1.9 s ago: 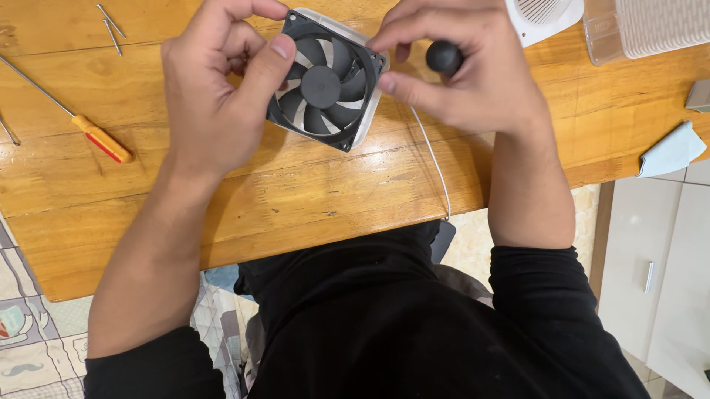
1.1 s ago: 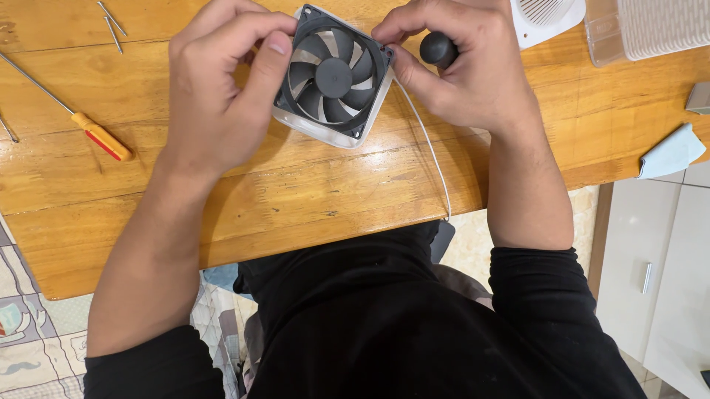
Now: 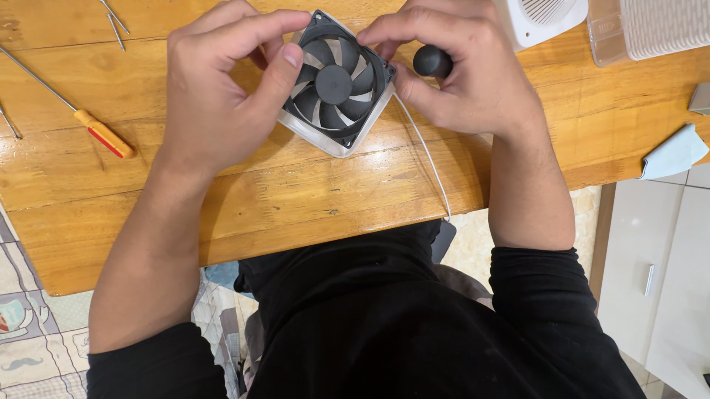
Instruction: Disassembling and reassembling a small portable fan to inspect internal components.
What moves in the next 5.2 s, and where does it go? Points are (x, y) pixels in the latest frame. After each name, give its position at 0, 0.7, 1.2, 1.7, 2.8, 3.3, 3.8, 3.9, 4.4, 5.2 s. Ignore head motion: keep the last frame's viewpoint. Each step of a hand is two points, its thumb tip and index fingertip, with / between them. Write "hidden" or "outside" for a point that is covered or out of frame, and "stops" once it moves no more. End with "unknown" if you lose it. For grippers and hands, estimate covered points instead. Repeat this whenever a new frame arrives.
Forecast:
black square fan module: (334, 84) (333, 87) (335, 87) (332, 98) (352, 109) (365, 108) (365, 108) (365, 108) hidden hidden
white fan base housing with cord: (331, 93) (332, 95) (333, 94) (331, 103) (349, 112) (360, 111) (360, 111) (360, 111) (316, 130) (319, 139)
white slotted fan cover: (547, 16) (547, 16) (547, 16) (547, 16) hidden hidden hidden (535, 30) (386, 96) (372, 96)
black-handled screwdriver: (432, 62) (436, 64) (441, 61) (438, 75) hidden hidden hidden (685, 41) (514, 125) (460, 126)
left hand: (294, 40)/(309, 21) (298, 36)/(310, 25) (359, 159)/(356, 60) (351, 164)/(357, 71) (366, 165)/(371, 77) (373, 182)/(366, 57) (323, 101)/(322, 38) (321, 91)/(321, 32) (374, 194)/(353, 35) (367, 182)/(360, 37)
right hand: (408, 60)/(362, 40) (402, 62)/(366, 51) (395, 68)/(376, 49) (390, 94)/(377, 74) unknown

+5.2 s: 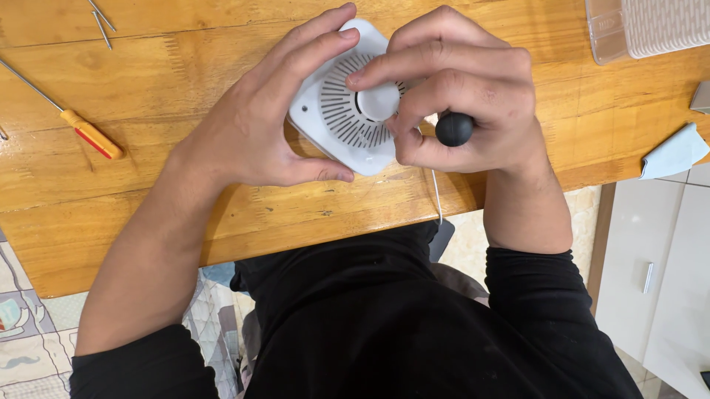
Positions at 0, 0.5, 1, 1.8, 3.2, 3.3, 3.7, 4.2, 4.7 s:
white slotted fan cover: (362, 99) (358, 100) (356, 101) (352, 106) (345, 118) stops
black-handled screwdriver: (454, 129) (452, 127) (451, 118) (444, 110) hidden hidden (440, 112) (399, 131) (358, 131)
long silver screw: (102, 30) (102, 30) (102, 30) (102, 30) (281, 136) (282, 140) (285, 139) (281, 142) (278, 144)
left hand: (361, 185)/(351, 37) (359, 186)/(348, 59) (355, 185)/(327, 52) (112, 33)/(83, 25) (305, 124)/(293, 111) (305, 127)/(290, 110) (304, 126)/(292, 111) (304, 132)/(293, 114) (306, 137)/(292, 116)
right hand: (382, 105)/(401, 123) (373, 113)/(402, 124) (374, 113)/(403, 120) (362, 129)/(395, 126) unknown

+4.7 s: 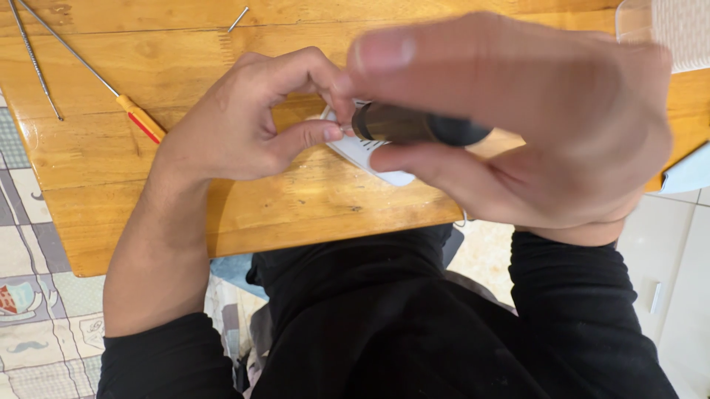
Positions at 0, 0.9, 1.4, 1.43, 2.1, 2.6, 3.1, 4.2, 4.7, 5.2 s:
black-handled screwdriver: (416, 124) (376, 126) (368, 111) (369, 114) (363, 117) (360, 93) (362, 105) (374, 112) (365, 131) (369, 164)
left hand: (351, 132)/(340, 111) (344, 129)/(324, 114) (336, 124)/(328, 116) (331, 121)/(327, 116) (330, 125)/(323, 119) (334, 127)/(322, 123) (333, 128)/(321, 123) (318, 119)/(330, 122) (331, 125)/(330, 122) (325, 128)/(323, 134)
right hand: (385, 135)/(387, 57) (365, 113)/(335, 105) (352, 105)/(323, 95) (350, 103)/(321, 93) (347, 111)/(317, 100) (351, 120)/(319, 108) (335, 130)/(342, 111) (359, 155)/(302, 105) (360, 154)/(323, 102) (364, 131)/(322, 123)

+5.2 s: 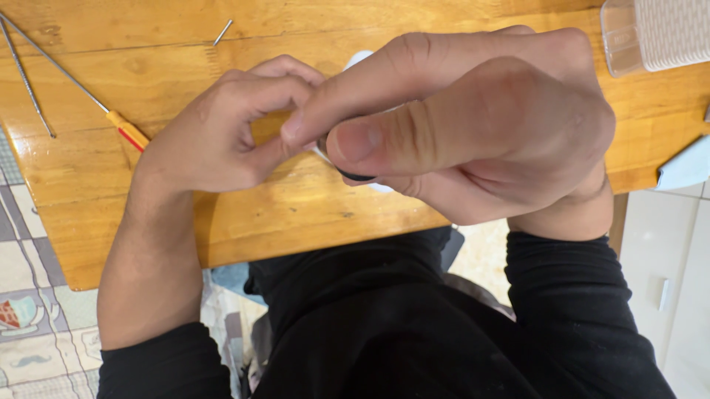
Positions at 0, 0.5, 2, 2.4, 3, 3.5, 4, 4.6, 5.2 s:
white slotted fan cover: (364, 60) (375, 184) (371, 109) (383, 97) (377, 110) (392, 93) (371, 113) (379, 110) (361, 116)
black-handled screwdriver: (349, 168) (340, 112) (333, 120) (332, 111) (336, 125) (337, 108) (332, 121) (317, 115) (307, 127)
left hand: (315, 133)/(312, 140) (330, 146)/(295, 138) (334, 136)/(299, 139) (334, 137)/(310, 135) (330, 130)/(297, 136) (336, 135)/(321, 133) (328, 143)/(284, 133) (341, 152)/(309, 137) (338, 147)/(326, 139)
right hand: (343, 136)/(302, 129) (320, 150)/(314, 109) (315, 144)/(303, 129) (308, 174)/(323, 121) (327, 159)/(334, 117) (309, 122)/(306, 91) (321, 125)/(308, 107) (291, 147)/(335, 121) (290, 148)/(324, 132)

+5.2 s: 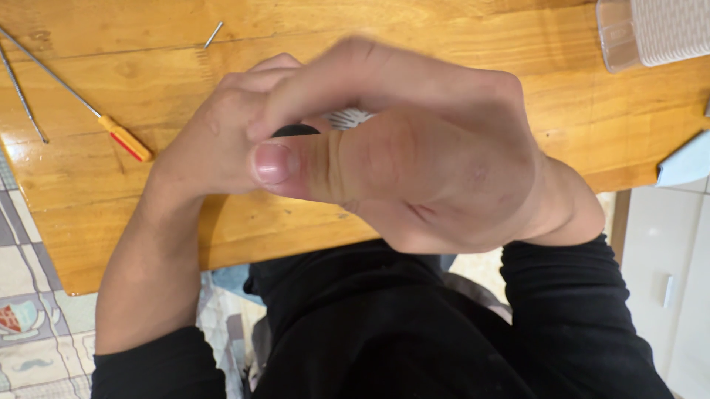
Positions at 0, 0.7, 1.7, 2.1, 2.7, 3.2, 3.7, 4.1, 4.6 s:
white slotted fan cover: (353, 119) (378, 100) (364, 138) (364, 138) (362, 78) (373, 74) (375, 72) (374, 68) (376, 65)
black-handled screwdriver: (295, 131) (330, 103) (564, 69) (395, 149) (391, 63) (407, 45) (462, 47) (621, 18) hidden
long silver screw: (213, 35) (213, 35) (217, 26) (223, 31) outside (321, 90) (336, 100) (346, 107) (359, 117)
left hand: (332, 150)/(320, 141) (333, 176)/(344, 114) (211, 30)/(197, 20) (206, 32)/(206, 38) outside/(220, 4) (324, 87)/(324, 80) (357, 118)/(355, 117) (359, 119)/(356, 121) (358, 118)/(329, 140)
right hand: (278, 153)/(312, 136) (310, 128)/(324, 107) (428, 125)/(393, 112) (424, 122)/(370, 127) (370, 84)/(372, 50) (373, 70)/(400, 39) (405, 67)/(426, 32) (423, 52)/(429, 8) unknown

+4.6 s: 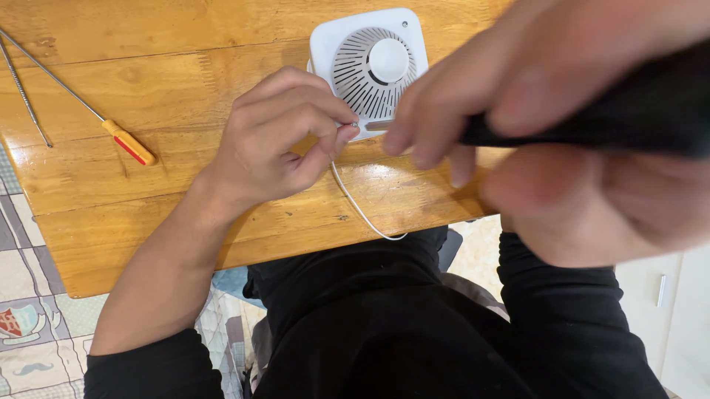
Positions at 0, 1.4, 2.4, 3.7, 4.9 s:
white slotted fan cover: (372, 73) (347, 57) (319, 55) (343, 54) (347, 53)
black-handled screwdriver: hidden (450, 87) (412, 81) (374, 114) (384, 109)
left hand: (354, 124)/(326, 145) (335, 120)/(309, 152) (336, 122)/(321, 149) (347, 122)/(309, 150) (346, 123)/(309, 152)

